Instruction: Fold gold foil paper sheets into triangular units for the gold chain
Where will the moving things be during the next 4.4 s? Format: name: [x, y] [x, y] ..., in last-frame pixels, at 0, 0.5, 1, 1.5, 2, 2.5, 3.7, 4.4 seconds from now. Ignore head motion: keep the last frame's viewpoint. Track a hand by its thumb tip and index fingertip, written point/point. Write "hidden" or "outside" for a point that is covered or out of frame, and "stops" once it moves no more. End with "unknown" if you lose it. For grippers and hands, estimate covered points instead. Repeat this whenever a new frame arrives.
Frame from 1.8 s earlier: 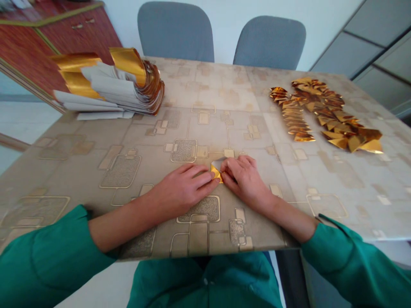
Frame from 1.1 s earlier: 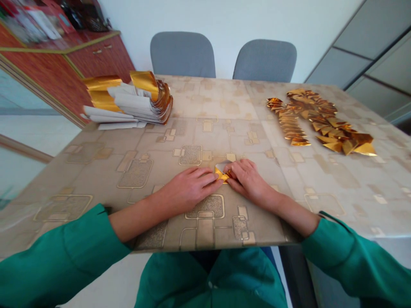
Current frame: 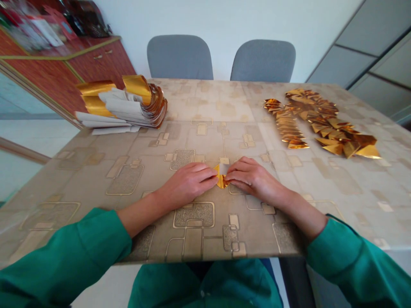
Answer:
left hand: [213, 182]/[217, 179] [222, 189]/[218, 182] [227, 188]/[221, 183] [214, 179]/[216, 183] [215, 185]/[213, 186] [214, 182]/[210, 185] [216, 190]/[216, 188] [216, 186]/[222, 188]
right hand: [230, 182]/[225, 183] [227, 178]/[223, 173] [226, 176]/[228, 179] [230, 184]/[223, 182] [226, 181]/[223, 181] [223, 179]/[222, 179] [227, 182]/[224, 186] [229, 182]/[231, 188]

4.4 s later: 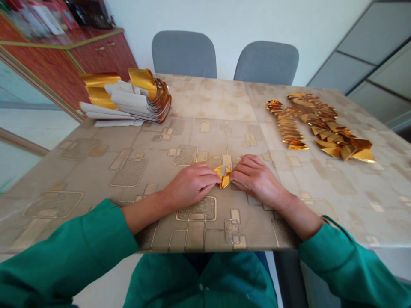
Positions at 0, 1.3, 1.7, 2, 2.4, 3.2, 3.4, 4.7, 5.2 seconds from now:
small folded gold foil paper: [223, 177] [225, 173] [225, 173] [226, 174] [226, 174] [226, 172] [226, 169] [225, 174] [226, 173]
left hand: [218, 182]/[224, 184] [220, 173]/[219, 175] [218, 174]/[217, 174] [223, 178]/[223, 176] [219, 175]/[224, 172] [221, 170]/[220, 173] [223, 171]/[221, 170] [218, 168]/[221, 169] [221, 167]/[219, 170]
right hand: [231, 179]/[233, 184] [229, 173]/[228, 170] [234, 174]/[229, 171] [230, 174]/[226, 174] [230, 174]/[229, 173] [230, 173]/[233, 176] [229, 171]/[232, 175] [231, 171]/[236, 185] [231, 171]/[234, 180]

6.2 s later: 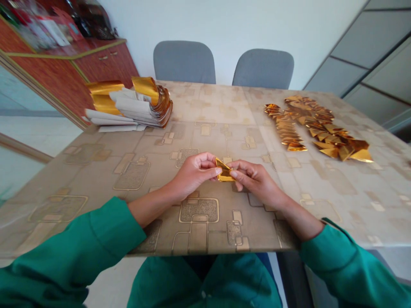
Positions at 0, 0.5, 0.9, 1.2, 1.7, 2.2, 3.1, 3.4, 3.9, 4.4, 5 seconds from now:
small folded gold foil paper: [224, 171] [221, 186] [222, 184] [221, 180] [223, 179] [222, 182] [224, 172] [225, 170] [225, 172] [229, 177] [227, 179]
left hand: [223, 171]/[218, 167] [223, 181]/[221, 182] [225, 177]/[222, 179] [218, 194]/[223, 191] [219, 200]/[224, 192] [216, 210]/[221, 198] [224, 182]/[232, 167] [222, 179]/[225, 166] [222, 175]/[224, 174] [220, 190]/[223, 186] [219, 189]/[222, 186]
right hand: [233, 170]/[227, 174] [230, 178]/[231, 181] [231, 177]/[230, 178] [226, 177]/[228, 177] [225, 176]/[229, 175] [228, 172]/[230, 175] [233, 174]/[234, 171] [232, 171]/[231, 166] [225, 174]/[229, 174] [232, 175]/[232, 172] [227, 172]/[230, 173]

